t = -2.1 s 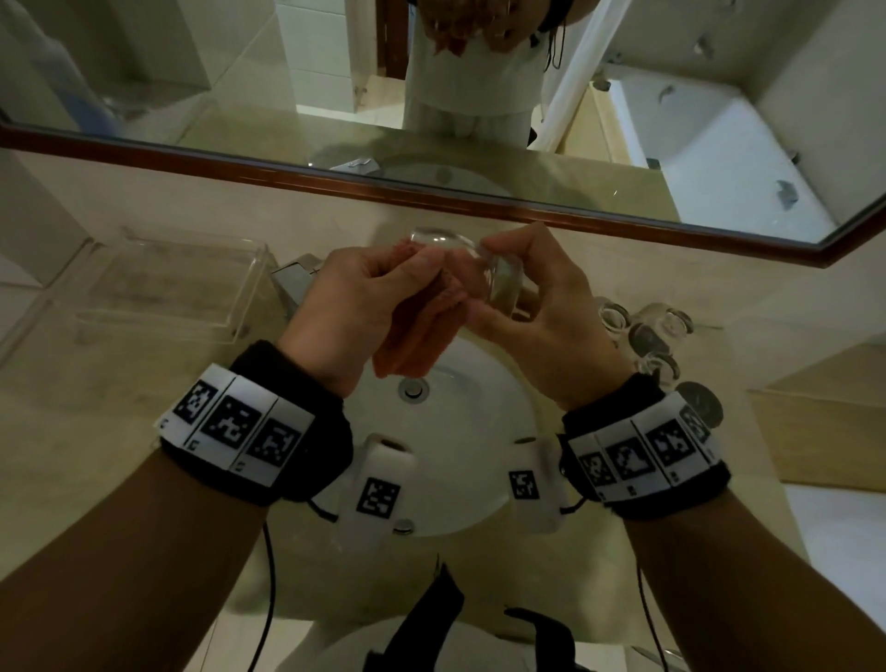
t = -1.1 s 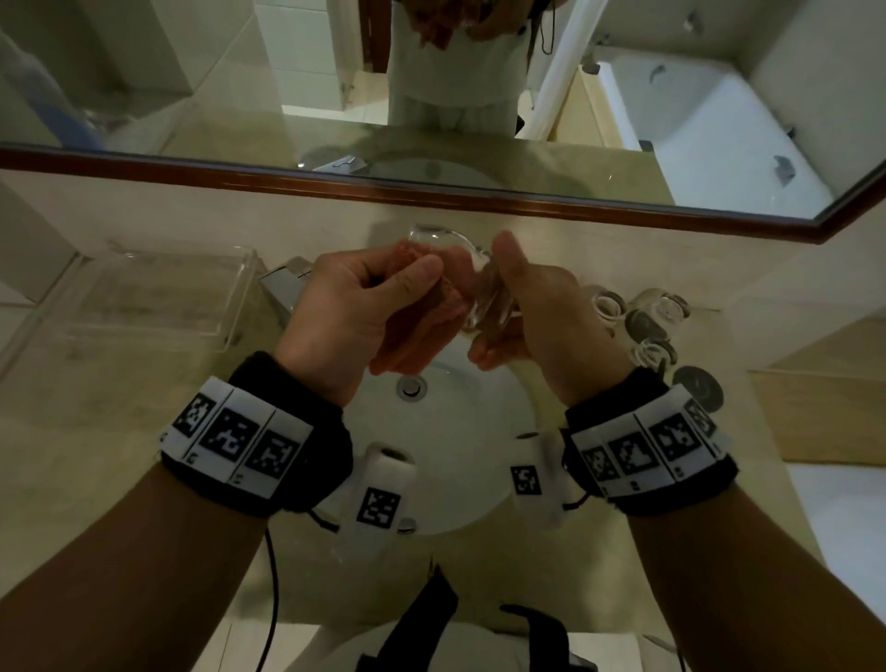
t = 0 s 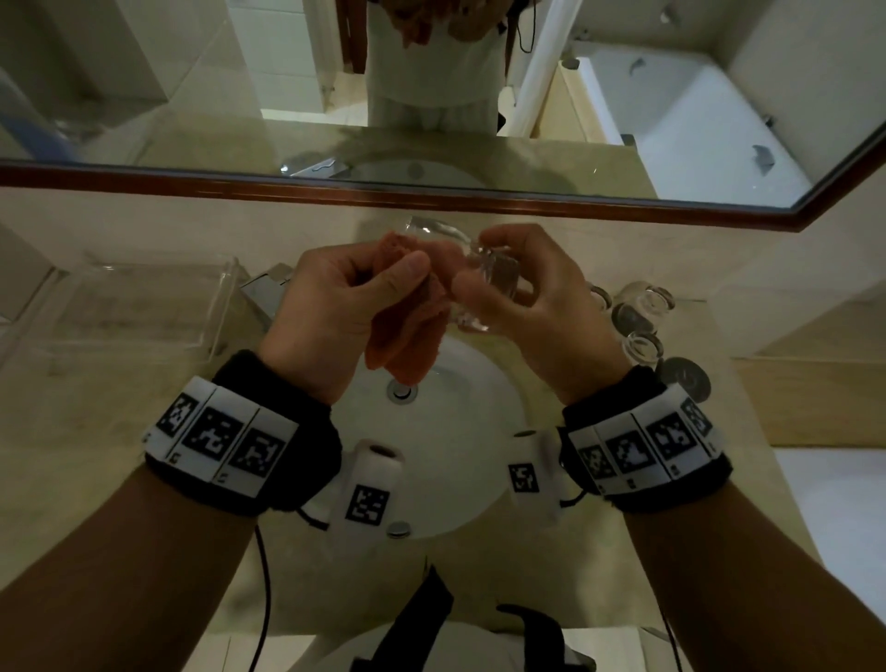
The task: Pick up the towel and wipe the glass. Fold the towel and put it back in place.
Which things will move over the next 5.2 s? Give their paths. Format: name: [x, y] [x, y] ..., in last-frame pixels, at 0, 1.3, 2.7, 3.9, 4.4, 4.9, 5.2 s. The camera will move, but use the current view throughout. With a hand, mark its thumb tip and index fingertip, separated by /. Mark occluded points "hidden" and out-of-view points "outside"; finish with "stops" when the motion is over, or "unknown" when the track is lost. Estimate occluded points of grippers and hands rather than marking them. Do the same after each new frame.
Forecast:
orange-red towel: [411, 312] [431, 308] [640, 359] [617, 342] [588, 325] [476, 324] [375, 320]
clear drinking glass: [464, 270] [480, 275] [747, 371] [695, 367] stops
left hand: [426, 254]/[444, 266] [443, 255]/[464, 272] [656, 318]/[661, 346] [616, 310]/[626, 327] [596, 299]/[594, 318] [458, 297]/[458, 283] [345, 285]/[350, 285]
right hand: [458, 272]/[476, 248] [509, 247]/[485, 263] [712, 377]/[762, 352] [680, 366]/[720, 342] [619, 308]/[610, 302] [492, 300]/[495, 298] [399, 317]/[390, 272]

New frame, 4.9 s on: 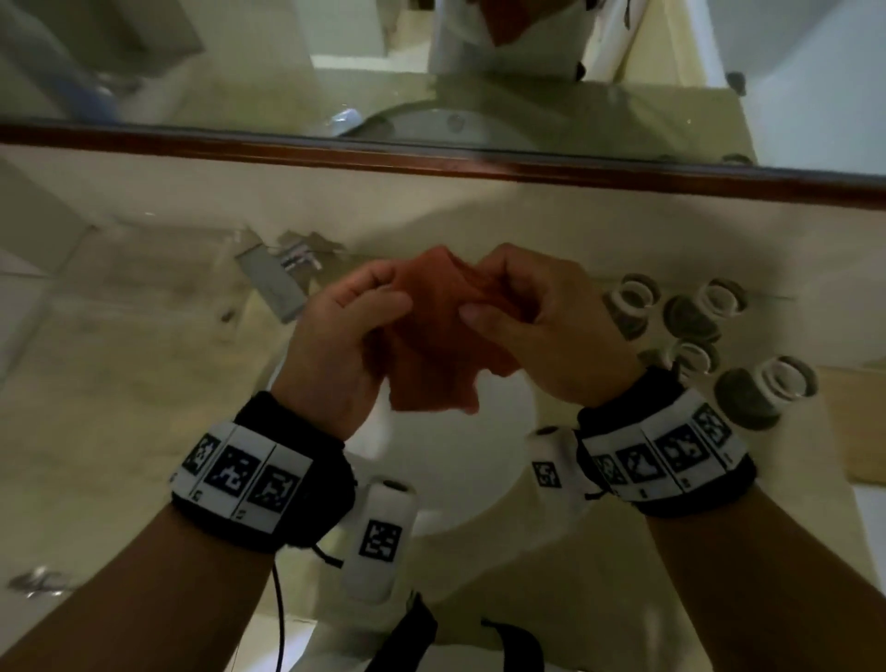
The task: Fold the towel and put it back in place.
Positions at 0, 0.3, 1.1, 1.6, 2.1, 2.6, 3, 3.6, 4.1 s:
orange-red towel: [439, 333] [302, 323] outside outside outside outside [3, 231] outside [0, 270]
left hand: [408, 301]/[426, 278] [266, 279]/[272, 279] outside outside outside outside outside/[0, 256] outside outside
right hand: [464, 303]/[469, 300] [329, 322]/[326, 264] [70, 287]/[48, 265] outside outside [93, 155]/[58, 124] [5, 108]/outside [23, 281]/[61, 246] [61, 283]/[82, 288]

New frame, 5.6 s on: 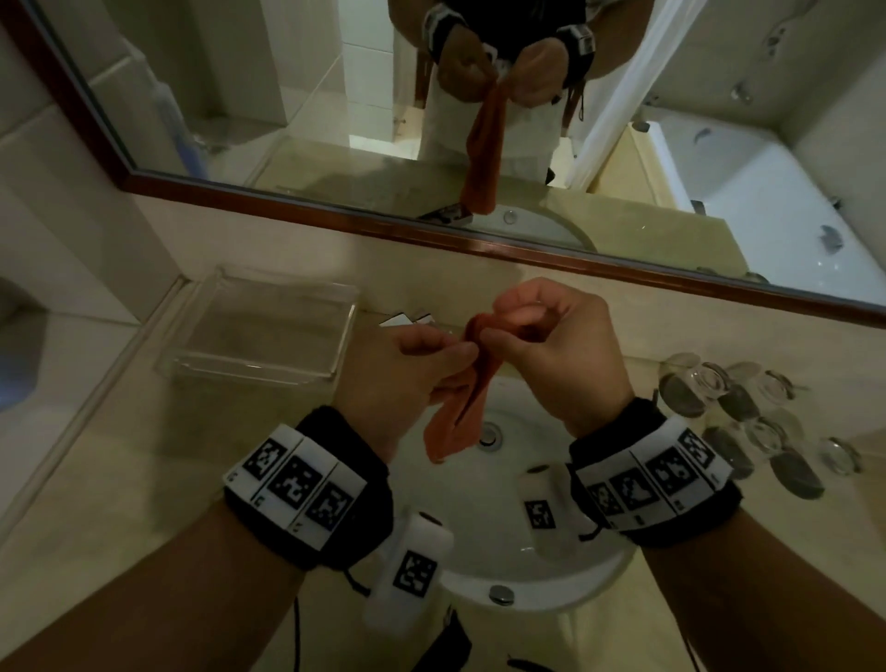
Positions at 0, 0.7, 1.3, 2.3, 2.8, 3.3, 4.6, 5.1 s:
orange-red towel: [464, 392] [437, 394] [478, 386] [480, 372] [502, 389] [486, 370] [528, 393] [493, 390]
left hand: [469, 348]/[469, 356] [441, 338]/[447, 322] [449, 372]/[469, 365] [413, 331]/[446, 341] [454, 358]/[443, 358] [417, 293]/[422, 282] [519, 399]/[481, 286] [462, 382]/[450, 322]
right hand: [485, 333]/[495, 314] [459, 345]/[463, 298] [509, 317]/[493, 272] [557, 318]/[546, 273] [566, 310]/[560, 272] [588, 294]/[571, 264] [521, 380]/[545, 269] [522, 398]/[513, 334]

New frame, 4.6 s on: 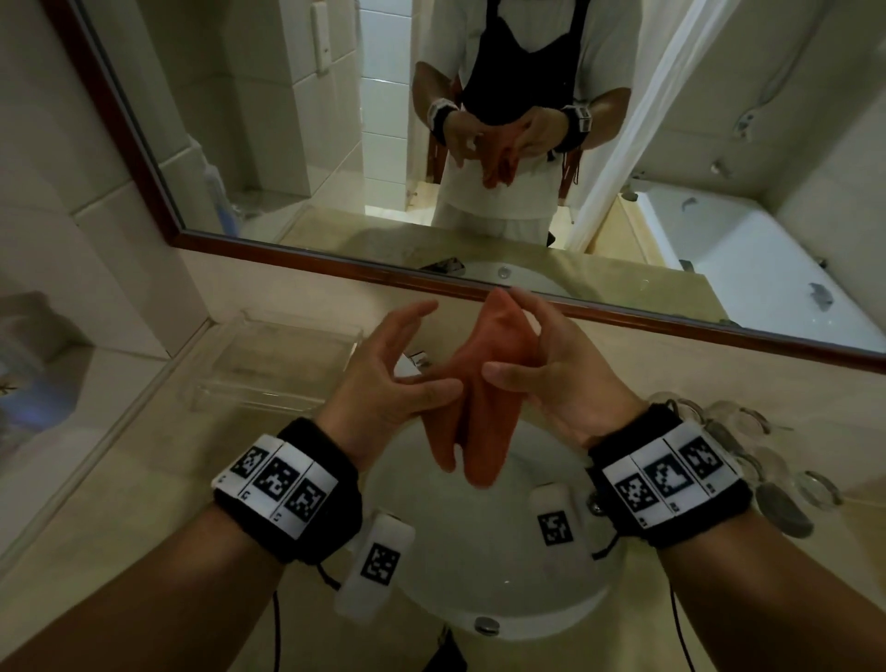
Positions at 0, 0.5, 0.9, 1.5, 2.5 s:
orange-red towel: [482, 391] [456, 391] [395, 369] [308, 346] [302, 363]
left hand: [469, 390]/[444, 306] [431, 384]/[421, 335] [361, 346]/[359, 337] [276, 338]/[279, 310] [294, 334]/[290, 324]
right hand: [473, 377]/[501, 298] [480, 399]/[473, 347] [422, 341]/[423, 350] [324, 340]/[330, 326] [328, 336]/[341, 337]

